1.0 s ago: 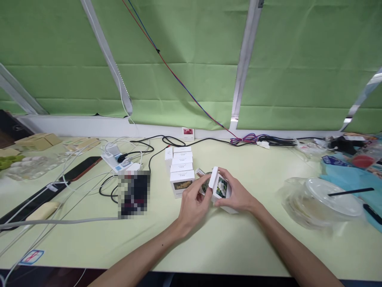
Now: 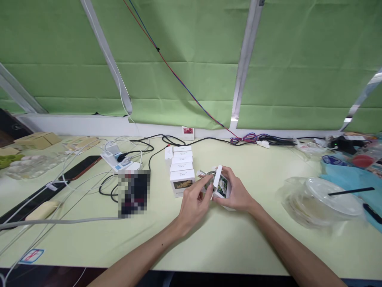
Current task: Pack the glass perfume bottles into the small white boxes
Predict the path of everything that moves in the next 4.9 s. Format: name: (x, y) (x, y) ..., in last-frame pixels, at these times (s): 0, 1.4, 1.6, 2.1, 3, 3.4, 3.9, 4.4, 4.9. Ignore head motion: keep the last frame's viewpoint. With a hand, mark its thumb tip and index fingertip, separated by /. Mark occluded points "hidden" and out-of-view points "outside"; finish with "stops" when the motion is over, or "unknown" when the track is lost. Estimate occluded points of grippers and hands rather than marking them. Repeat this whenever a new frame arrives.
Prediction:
glass perfume bottle: (210, 182) (216, 184) (217, 184) (220, 183) (219, 182) stops
left hand: (211, 186)/(213, 177) (211, 189)/(212, 177) (213, 191)/(214, 177) (215, 195)/(220, 177) (213, 190)/(213, 177) (211, 190)/(212, 176) (210, 191)/(212, 178) (211, 189)/(211, 177) (212, 187)/(210, 177)
right hand: (214, 198)/(216, 169) (212, 195)/(219, 166) (213, 193)/(222, 165) (214, 194)/(225, 164) (213, 193)/(225, 162) (215, 192)/(224, 164) (224, 186)/(229, 168) stops

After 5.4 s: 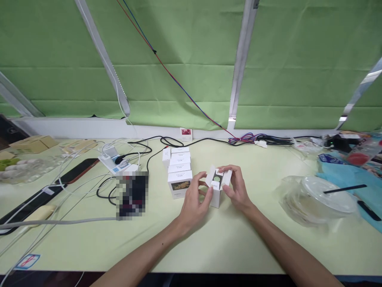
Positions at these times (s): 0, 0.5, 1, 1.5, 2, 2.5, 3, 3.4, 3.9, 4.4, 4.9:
left hand: (211, 187)/(207, 174) (213, 192)/(215, 178) (215, 201)/(220, 189) (217, 204)/(223, 194) (217, 201)/(222, 190) (217, 201)/(221, 191) (221, 205)/(220, 191) (221, 203)/(219, 191) (221, 202)/(220, 191) (223, 204)/(221, 190) (222, 201)/(220, 187)

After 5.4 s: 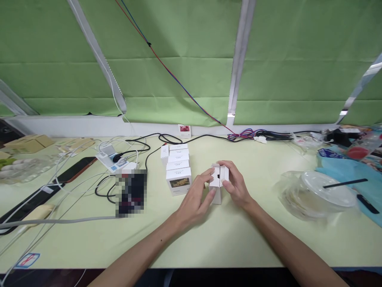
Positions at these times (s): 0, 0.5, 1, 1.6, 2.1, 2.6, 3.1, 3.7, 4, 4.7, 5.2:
left hand: (213, 190)/(215, 180) (211, 183)/(210, 174) (211, 182)/(211, 168) (211, 182)/(215, 170) (213, 183)/(215, 171) (216, 186)/(211, 174) (217, 188)/(211, 173) (217, 190)/(208, 173) (220, 193)/(208, 173) stops
right hand: (222, 180)/(218, 165) (222, 180)/(217, 167) (222, 181)/(217, 170) (221, 181)/(216, 164) (218, 180)/(217, 162) (216, 182)/(209, 164) (216, 184)/(207, 167) stops

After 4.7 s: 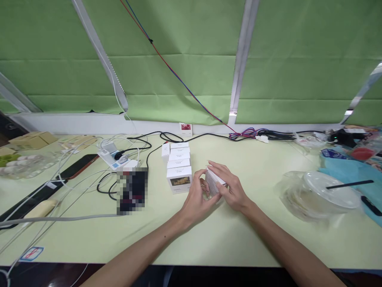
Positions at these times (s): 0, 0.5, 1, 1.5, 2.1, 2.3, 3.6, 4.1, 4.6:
left hand: (219, 192)/(208, 172) (219, 192)/(209, 172) (220, 192)/(208, 172) (220, 192)/(208, 171) (220, 193)/(208, 170) (220, 192)/(210, 167) (219, 192)/(212, 166) (220, 192)/(213, 168) (219, 192)/(214, 170)

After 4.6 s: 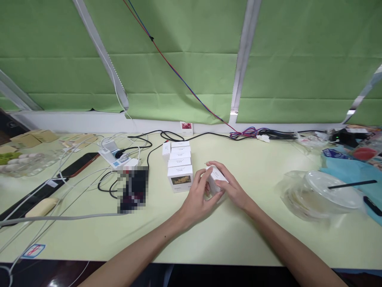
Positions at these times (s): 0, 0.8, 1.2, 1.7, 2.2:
left hand: (220, 191)/(214, 169) (215, 189)/(210, 166) (210, 189)/(213, 167) stops
right hand: (216, 180)/(208, 165) (211, 185)/(210, 163) (209, 186)/(211, 162) (210, 186)/(211, 162) (211, 179)/(219, 155)

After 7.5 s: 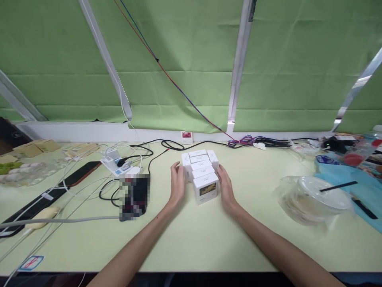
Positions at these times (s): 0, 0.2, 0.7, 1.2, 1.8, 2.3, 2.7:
small white perfume box: (213, 160) (213, 160) (213, 160) (210, 157) (201, 152) stops
left hand: (180, 165)/(180, 162) (174, 162)/(179, 161) (186, 161)/(190, 157) (186, 167)/(190, 157) (193, 184)/(188, 166) (201, 179)/(186, 169) (200, 179)/(185, 169)
right hand: (219, 169)/(220, 163) (204, 185)/(222, 164) (199, 191)/(222, 165) (205, 190)/(214, 161) (221, 180)/(207, 161) (223, 176)/(211, 164) (222, 177)/(209, 162)

